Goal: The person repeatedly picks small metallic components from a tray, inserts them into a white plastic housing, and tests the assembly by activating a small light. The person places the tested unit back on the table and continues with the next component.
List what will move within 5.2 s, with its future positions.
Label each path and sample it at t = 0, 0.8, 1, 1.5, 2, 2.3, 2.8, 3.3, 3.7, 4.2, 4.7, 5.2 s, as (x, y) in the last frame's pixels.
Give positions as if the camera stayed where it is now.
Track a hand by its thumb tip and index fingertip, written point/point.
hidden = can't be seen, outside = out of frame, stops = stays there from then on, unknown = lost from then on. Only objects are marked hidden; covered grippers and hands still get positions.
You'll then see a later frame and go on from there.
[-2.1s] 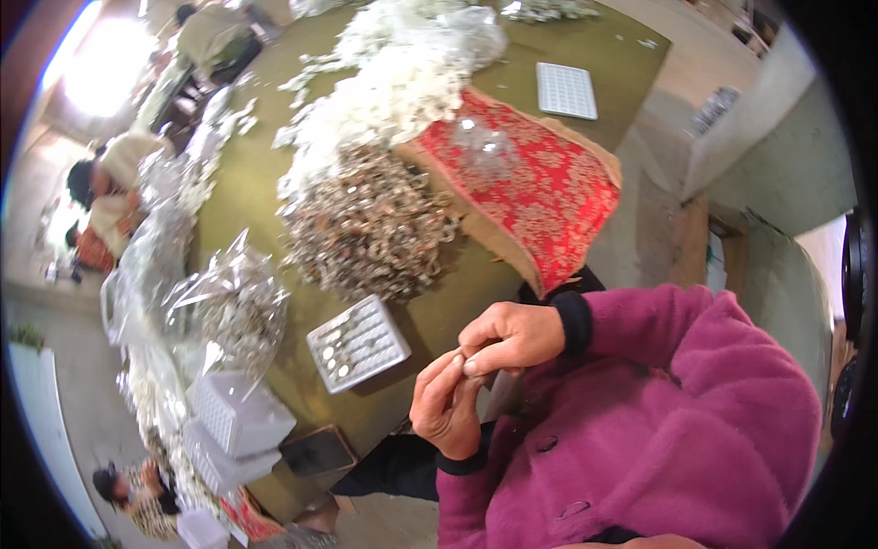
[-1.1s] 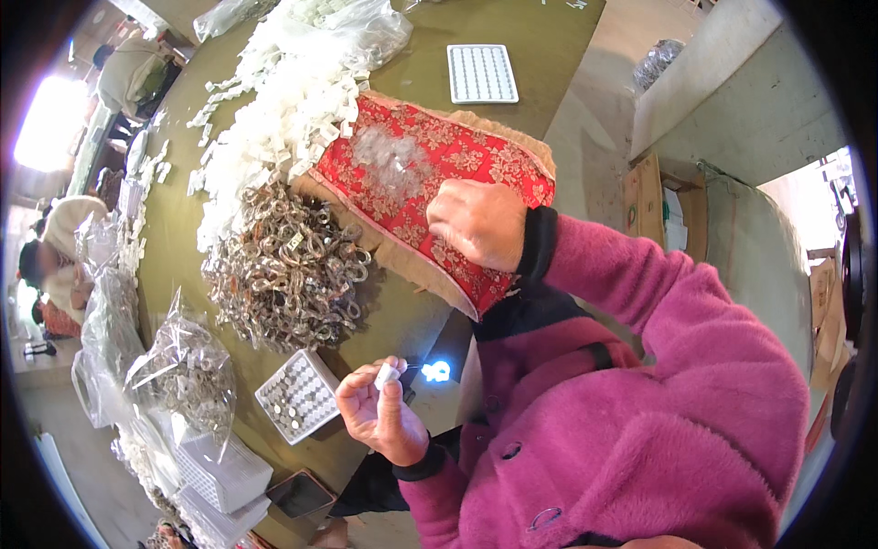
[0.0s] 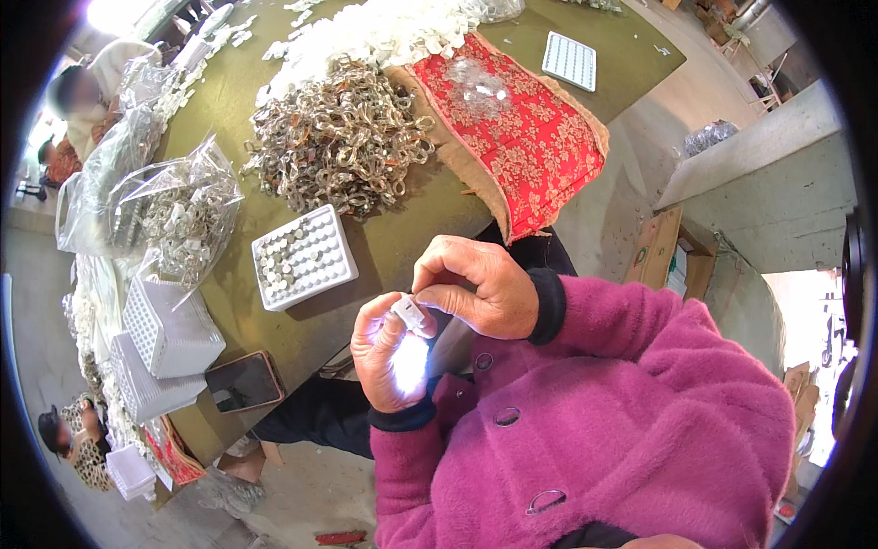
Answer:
small LED unit with white housing: (409, 312) (426, 321) (422, 314) (421, 314) (145, 241) hidden hidden hidden hidden hidden hidden hidden
wired LED component with clear loop: hidden hidden hidden hidden hidden (429, 147) (443, 138) (414, 221) (420, 234) (419, 232) (444, 215) (494, 120)
left hand: (391, 321)/(391, 296) (407, 322)/(411, 298) (401, 317)/(408, 295) (410, 310)/(411, 287) (148, 243)/(135, 235) (324, 254)/(312, 233) (430, 221)/(414, 200) (419, 230)/(408, 212) (413, 250)/(412, 232) (417, 244)/(407, 231) (453, 230)/(437, 211) (456, 111)/(449, 94)
right hand: (424, 296)/(425, 288) (440, 304)/(437, 296) (443, 303)/(439, 296) (437, 306)/(436, 296) (443, 145)/(434, 122) (435, 149)/(433, 139) (455, 148)/(454, 136) (437, 234)/(427, 186) (429, 241)/(428, 226) (435, 232)/(430, 228) (458, 214)/(444, 204) (493, 134)/(493, 123)

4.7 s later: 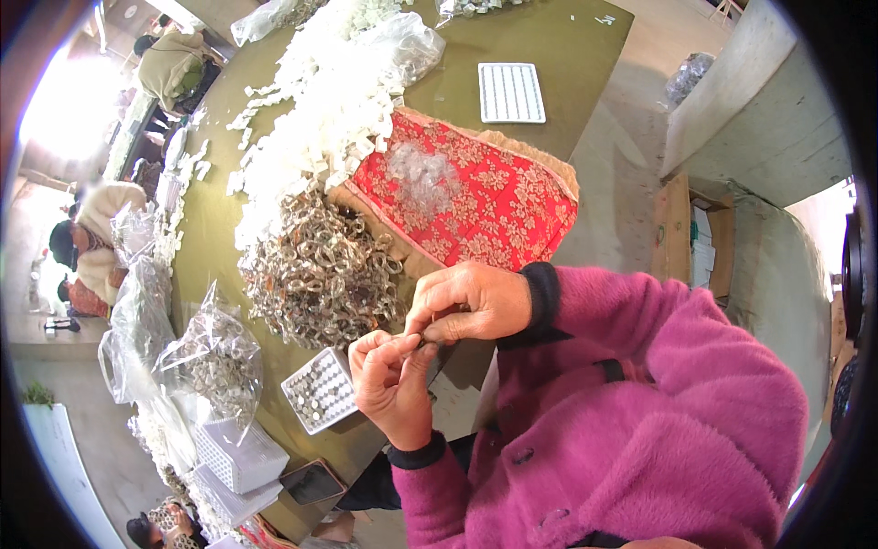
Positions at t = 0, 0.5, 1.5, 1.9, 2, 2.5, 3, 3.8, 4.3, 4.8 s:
wired LED component with clear loop: (421, 340) (444, 215) (433, 257) (404, 357) (401, 369) (395, 404) (397, 411) (399, 412) (394, 415) (379, 419)
white hinged plastic housing: hidden hidden (396, 306) (393, 374) (391, 385) (380, 415) (387, 425) (390, 427) (387, 417) (371, 426)
left hand: (435, 346)/(414, 339) (406, 220)/(392, 205) (416, 300)/(396, 282) (414, 364)/(391, 350) (409, 375)/(386, 361) (391, 413)/(374, 395) (400, 419)/(377, 408) (403, 423)/(385, 412) (387, 421)/(391, 400) (371, 429)/(369, 413)
right hand: (432, 339)/(418, 332) (447, 234)/(445, 219) (449, 258)/(446, 249) (417, 356)/(407, 350) (414, 368)/(402, 363) (407, 407)/(390, 402) (412, 404)/(403, 405) (408, 408)/(411, 400) (399, 415)/(409, 413) (376, 410)/(372, 401)

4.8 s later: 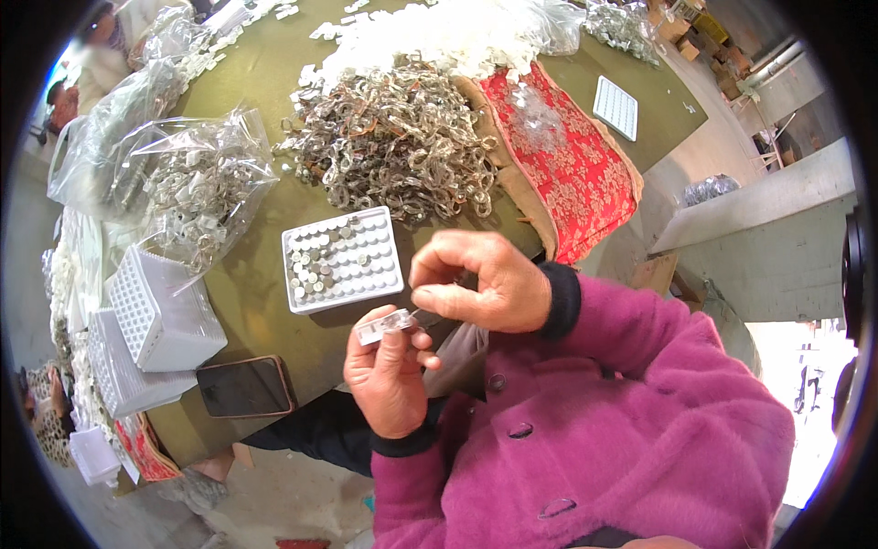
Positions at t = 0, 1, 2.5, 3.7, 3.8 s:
wired LED component with clear loop: (401, 320) (378, 323) (421, 324) (441, 324) (441, 325)
white hinged plastic housing: (384, 327) (360, 320) (403, 323) (429, 319) (429, 320)
silver button cells: hidden (349, 238) (437, 325) stops
left hand: (387, 328)/(387, 309) (375, 329)/(366, 308) (424, 334)/(408, 309) (449, 338)/(433, 316) (448, 338)/(434, 316)
right hand: (423, 298)/(420, 286) (365, 239)/(359, 227) (447, 326)/(439, 325) (452, 322)/(450, 315) (451, 323)/(450, 316)

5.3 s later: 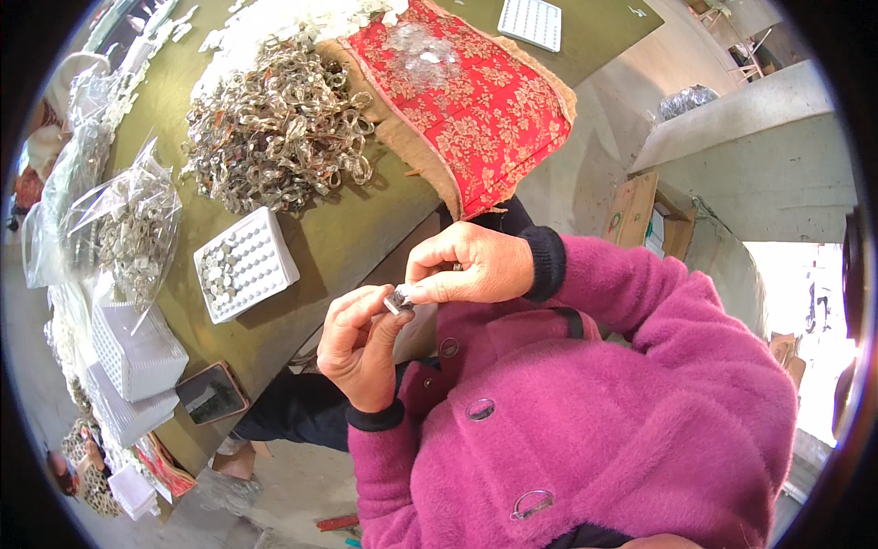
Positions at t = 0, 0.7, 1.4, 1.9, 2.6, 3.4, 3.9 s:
wired LED component with clear loop: (401, 301) (405, 267) (407, 265) (414, 265) (407, 227) (393, 276) (392, 303)
white hinged plastic housing: (397, 303) (391, 272) (399, 266) (413, 265) (403, 222) (378, 263) (376, 291)
silver button cells: (402, 296) (408, 264) hidden hidden hidden hidden hidden
left hand: (405, 312)/(383, 292) (372, 288)/(365, 261) (393, 280)/(386, 255) (413, 277)/(407, 252) (404, 237)/(389, 218) (369, 270)/(359, 249) (361, 298)/(360, 272)
right hand: (411, 302)/(419, 301) (426, 270)/(426, 274) (420, 255)/(429, 270) (419, 269)/(431, 277) (443, 114)/(439, 104) (395, 245)/(387, 236) (390, 281)/(389, 269)

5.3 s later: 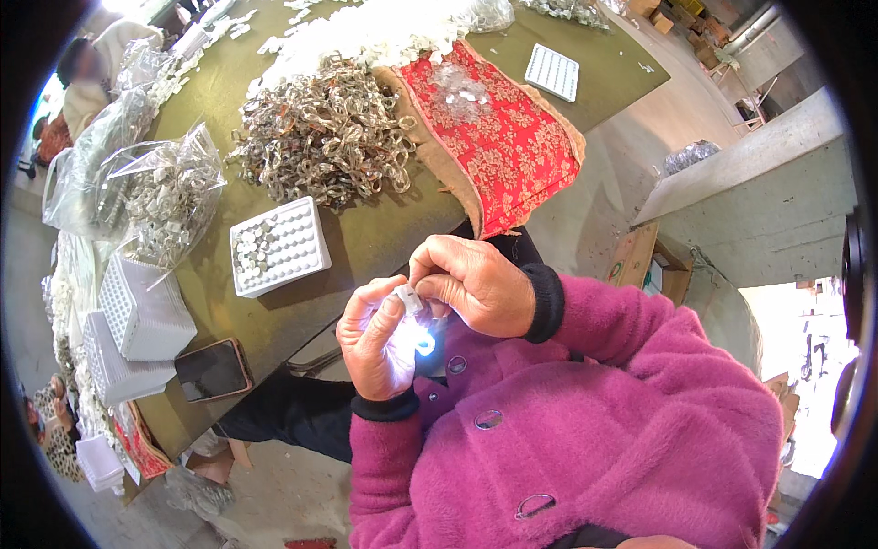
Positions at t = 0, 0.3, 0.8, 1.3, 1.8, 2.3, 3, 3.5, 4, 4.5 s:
wired LED component with clear loop: (417, 314) (418, 309) (380, 312) hidden hidden hidden hidden hidden hidden hidden
white hinged plastic housing: (409, 299) (405, 295) (369, 292) hidden hidden hidden hidden hidden hidden hidden
wired LED component with clear loop: hidden hidden hidden (397, 141) (417, 134) (388, 173) (406, 171) (399, 189) (366, 200) (416, 203)
left hand: (387, 300)/(393, 280) (389, 296)/(392, 277) (354, 300)/(351, 267) (235, 226)/(216, 211) (413, 221)/(396, 201) (387, 180)/(384, 157) (403, 188)/(390, 159) (394, 197)/(386, 181) (365, 210)/(353, 196) (414, 207)/(407, 198)
right hand: (421, 284)/(422, 281) (420, 291)/(421, 283) (398, 243)/(395, 219) (388, 157)/(384, 135) (431, 114)/(407, 106) (402, 182)/(381, 152) (421, 173)/(411, 157) (417, 193)/(412, 190) (419, 211)/(411, 208) (432, 193)/(424, 190)

